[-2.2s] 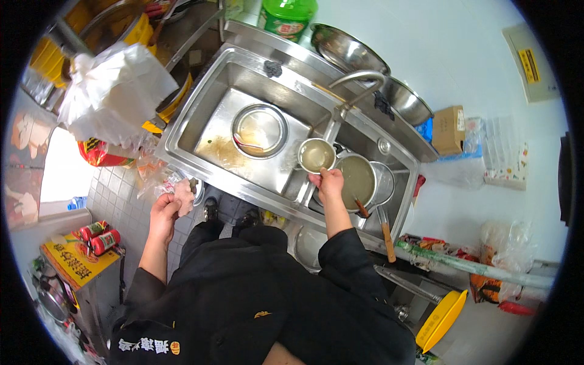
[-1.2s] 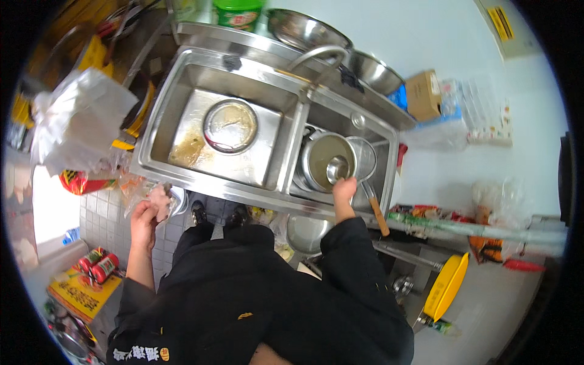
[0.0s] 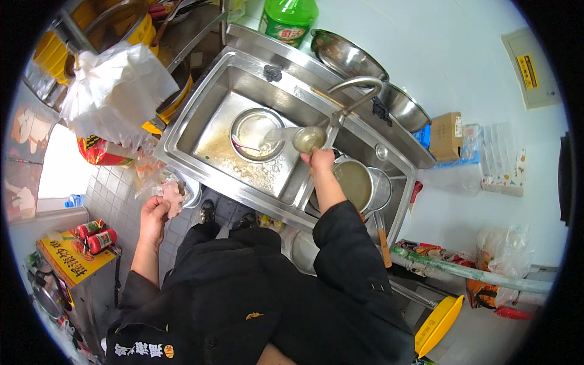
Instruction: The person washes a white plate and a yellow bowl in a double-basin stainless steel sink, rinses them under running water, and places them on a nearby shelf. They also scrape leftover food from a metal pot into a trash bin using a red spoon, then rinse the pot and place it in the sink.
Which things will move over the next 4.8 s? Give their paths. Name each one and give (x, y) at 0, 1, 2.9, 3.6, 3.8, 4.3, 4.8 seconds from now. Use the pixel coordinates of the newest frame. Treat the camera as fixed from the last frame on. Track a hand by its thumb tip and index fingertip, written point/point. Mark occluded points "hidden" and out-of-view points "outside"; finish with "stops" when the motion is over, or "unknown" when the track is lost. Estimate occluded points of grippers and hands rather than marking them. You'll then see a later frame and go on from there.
steel ladle with brown handle: (310, 141) (352, 195) (363, 188) (348, 183) (346, 187) (338, 190) (337, 192)
crumpled pale pink rag: (172, 198) (184, 190) (182, 187) (178, 197) (185, 198) (188, 203) (196, 197)
left hand: (167, 203)/(168, 203) (177, 192)/(177, 191) (180, 194)/(180, 193) (178, 204)/(178, 205) (184, 204)/(184, 205) (185, 210)/(187, 206) (187, 201)/(188, 201)
right hand: (313, 147)/(316, 148) (354, 204)/(357, 206) (358, 199)/(365, 200) (341, 192)/(348, 190) (346, 199)/(353, 197) (341, 209)/(346, 207) (347, 198)/(348, 201)

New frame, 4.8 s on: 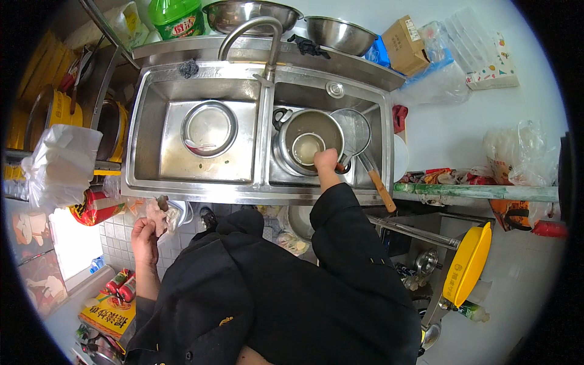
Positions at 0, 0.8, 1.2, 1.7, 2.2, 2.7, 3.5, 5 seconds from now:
steel ladle with brown handle: (308, 150) (308, 143) (313, 144) (307, 133) (256, 124) (259, 115) (314, 140) (304, 142)
crumpled pale pink rag: (157, 215) (155, 221) (156, 222) (157, 222) (149, 230) (146, 232) (154, 224) (158, 219)
left hand: (151, 223)/(152, 222) (152, 228)/(152, 228) (152, 229)/(153, 229) (154, 230)/(154, 229) (147, 237)/(147, 236) (144, 238)/(145, 238) (150, 228)/(150, 229) (153, 225)/(154, 225)
right hand: (321, 152)/(325, 154) (320, 147)/(319, 152) (323, 146)/(329, 144) (316, 144)/(316, 145) (270, 128)/(275, 126) (273, 120)/(279, 118) (320, 152)/(320, 151) (321, 150)/(326, 149)

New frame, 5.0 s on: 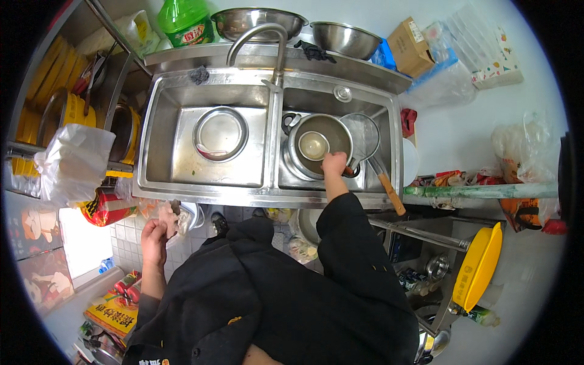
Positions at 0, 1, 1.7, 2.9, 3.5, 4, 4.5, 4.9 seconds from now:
crumpled pale pink rag: (168, 219) (254, 177) (220, 185) (147, 234) (162, 233) (232, 226) (280, 228) (291, 223)
smartphone in yellow case: (118, 346) (118, 346) (118, 346) (118, 344) (104, 333) (103, 277) (129, 145) (120, 77)
left hand: (163, 224)/(164, 225) (177, 243)/(179, 243) (158, 324)/(157, 326) (135, 344)/(132, 348) (121, 330)/(119, 335) (127, 283)/(117, 280) (145, 164)/(136, 161) (136, 85)/(125, 96)
right hand: (331, 155)/(336, 153) (257, 162)/(246, 162) (213, 170)/(209, 178) (132, 224)/(140, 224) (150, 221)/(155, 224) (232, 213)/(230, 212) (291, 217)/(283, 214) (303, 211)/(297, 208)

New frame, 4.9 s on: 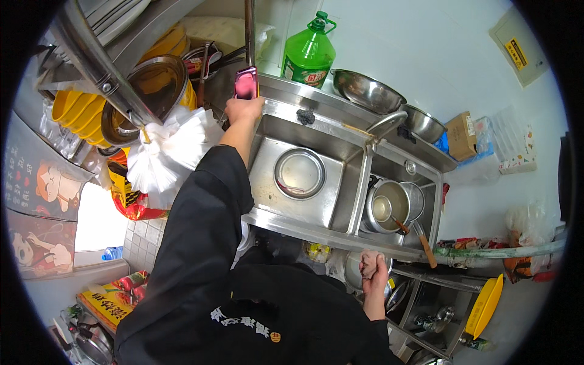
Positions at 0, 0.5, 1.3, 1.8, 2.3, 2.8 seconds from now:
crumpled pale pink rag: (369, 264) (367, 250) (366, 252) (367, 244) (347, 216) (337, 219)
smartphone in yellow case: (246, 87) (233, 83) (227, 83) (232, 81) (241, 89) (241, 89)
left hand: (260, 103)/(237, 106) (243, 99)/(219, 100) (232, 98)/(208, 93) (237, 98)/(218, 89) (348, 213)/(347, 205) (336, 218)/(331, 216)
right hand: (381, 255)/(374, 253) (378, 242)/(371, 239) (377, 243)/(369, 241) (379, 236)/(369, 232) (358, 215)/(349, 209) (350, 214)/(347, 213)

